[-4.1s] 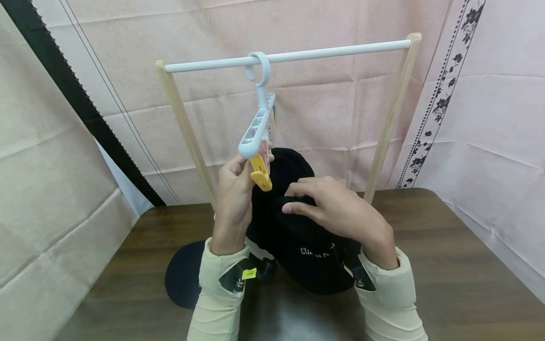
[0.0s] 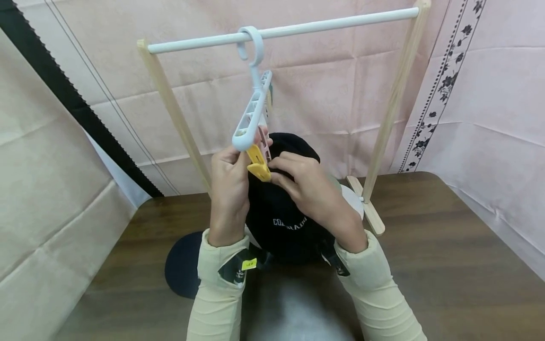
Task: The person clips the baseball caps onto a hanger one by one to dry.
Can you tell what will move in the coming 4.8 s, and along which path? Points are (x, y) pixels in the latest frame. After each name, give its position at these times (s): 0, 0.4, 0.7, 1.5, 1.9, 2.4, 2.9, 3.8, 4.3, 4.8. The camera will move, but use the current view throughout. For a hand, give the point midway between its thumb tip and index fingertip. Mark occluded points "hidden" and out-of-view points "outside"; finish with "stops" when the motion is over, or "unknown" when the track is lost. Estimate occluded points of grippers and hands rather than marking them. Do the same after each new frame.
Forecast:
black Colorado cap: (288, 216) (284, 213) (282, 210) (278, 207) (280, 207) (278, 208) (276, 207) (274, 209) (264, 210) (264, 208)
left hand: (258, 131) (258, 132) (259, 134) (262, 138) (265, 142) (266, 144) (266, 152) (260, 161) (254, 166) (258, 177)
right hand: (263, 176) (266, 170) (267, 165) (268, 159) (269, 159) (275, 157) (277, 155) (276, 157) (275, 153) (263, 154)

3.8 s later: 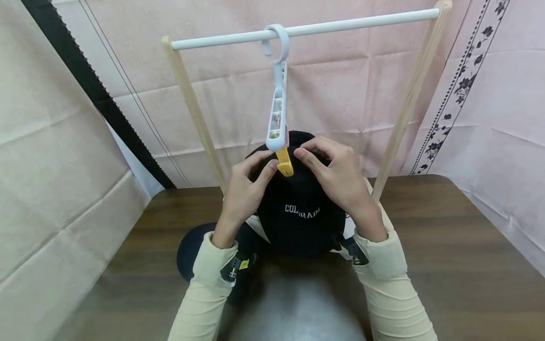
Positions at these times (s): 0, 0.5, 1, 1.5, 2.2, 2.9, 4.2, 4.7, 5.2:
black Colorado cap: (300, 205) (290, 205) (293, 203) (295, 203) (291, 205) (289, 205) stops
navy cap with white R: (199, 252) (199, 252) (199, 252) (199, 252) (199, 252) (199, 252) (199, 252) (225, 272) (223, 270)
left hand: (277, 159) (271, 163) (274, 174) (277, 179) (272, 180) (262, 185) (252, 234) (253, 244) (250, 238)
right hand: (294, 154) (294, 150) (284, 151) (274, 159) stops

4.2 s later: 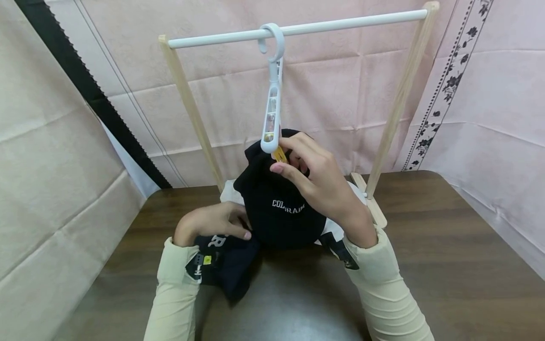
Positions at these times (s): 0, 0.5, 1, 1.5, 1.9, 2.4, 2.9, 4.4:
navy cap with white R: (226, 256) (228, 259) (227, 258) (228, 257) (229, 259) (226, 262) (223, 262) (247, 271)
left hand: (250, 231) (251, 240) (247, 235) (245, 238) (255, 245) (254, 250) (243, 244) (255, 224)

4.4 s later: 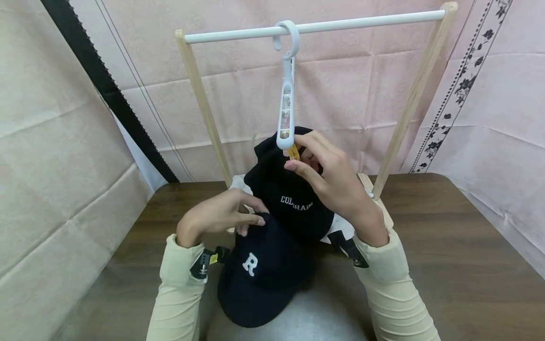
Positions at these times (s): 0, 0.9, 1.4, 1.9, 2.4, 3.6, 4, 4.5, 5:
navy cap with white R: (262, 265) (276, 247) (277, 237) (278, 225) (280, 221) (283, 226) (283, 227) (287, 227) (293, 227)
left hand: (264, 220) (270, 205) (272, 190) (272, 173) (273, 168) (280, 175) (279, 175) (284, 176) (286, 174)

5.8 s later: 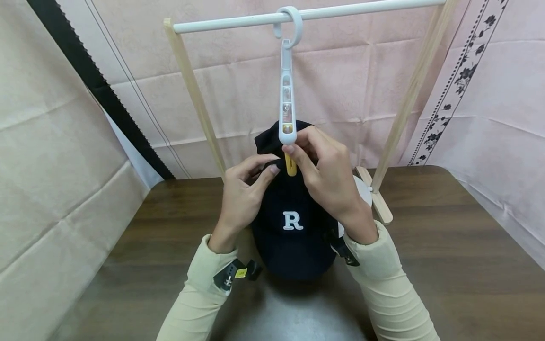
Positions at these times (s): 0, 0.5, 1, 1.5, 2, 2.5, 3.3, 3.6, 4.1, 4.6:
navy cap with white R: (293, 221) (287, 220) (286, 221) (283, 223) (280, 226) (277, 227) (272, 226) (275, 220) (276, 218) (272, 221)
black cap with white emblem: (272, 135) (272, 135) (272, 135) (272, 135) (272, 135) (272, 135) (272, 135) (272, 135) (272, 135) (293, 137)
left hand: (277, 164) (275, 166) (274, 169) (270, 171) (266, 173) (264, 173) (261, 172) (262, 168) (264, 165) (252, 163)
right hand: (284, 147) (280, 153) (281, 160) (288, 163) (298, 150) (293, 150) (292, 142) (290, 148) (293, 154) (291, 156)

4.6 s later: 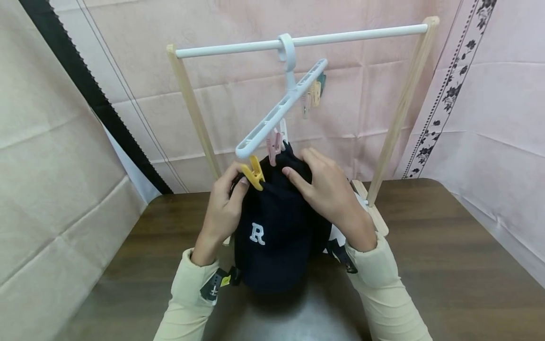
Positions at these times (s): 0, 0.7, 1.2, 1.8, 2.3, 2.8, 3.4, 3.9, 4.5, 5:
light blue clip hanger: (288, 102) (288, 100) (287, 100) (283, 100) (287, 99) (285, 98) (286, 99) (289, 100) (295, 100) (304, 97)
black Colorado cap: (291, 175) (284, 183) (270, 182) (259, 180) (248, 187) (242, 190) (242, 191) (242, 186) (240, 191) (249, 196)
navy cap with white R: (270, 233) (254, 233) (247, 230) (239, 227) (226, 222) (222, 219) (225, 217) (226, 212) (222, 211) (231, 213)
black cap with white emblem: (289, 152) (284, 153) (282, 153) (281, 157) (273, 163) (269, 166) (267, 168) (267, 175) (265, 178) (285, 196)
left hand: (250, 177) (228, 172) (218, 169) (217, 162) (220, 158) (225, 151) (221, 157) (220, 154) (218, 155) (235, 160)
right hand: (288, 169) (276, 173) (268, 179) (257, 182) (244, 187) (233, 201) (244, 193) (303, 149) (362, 127) (391, 97)

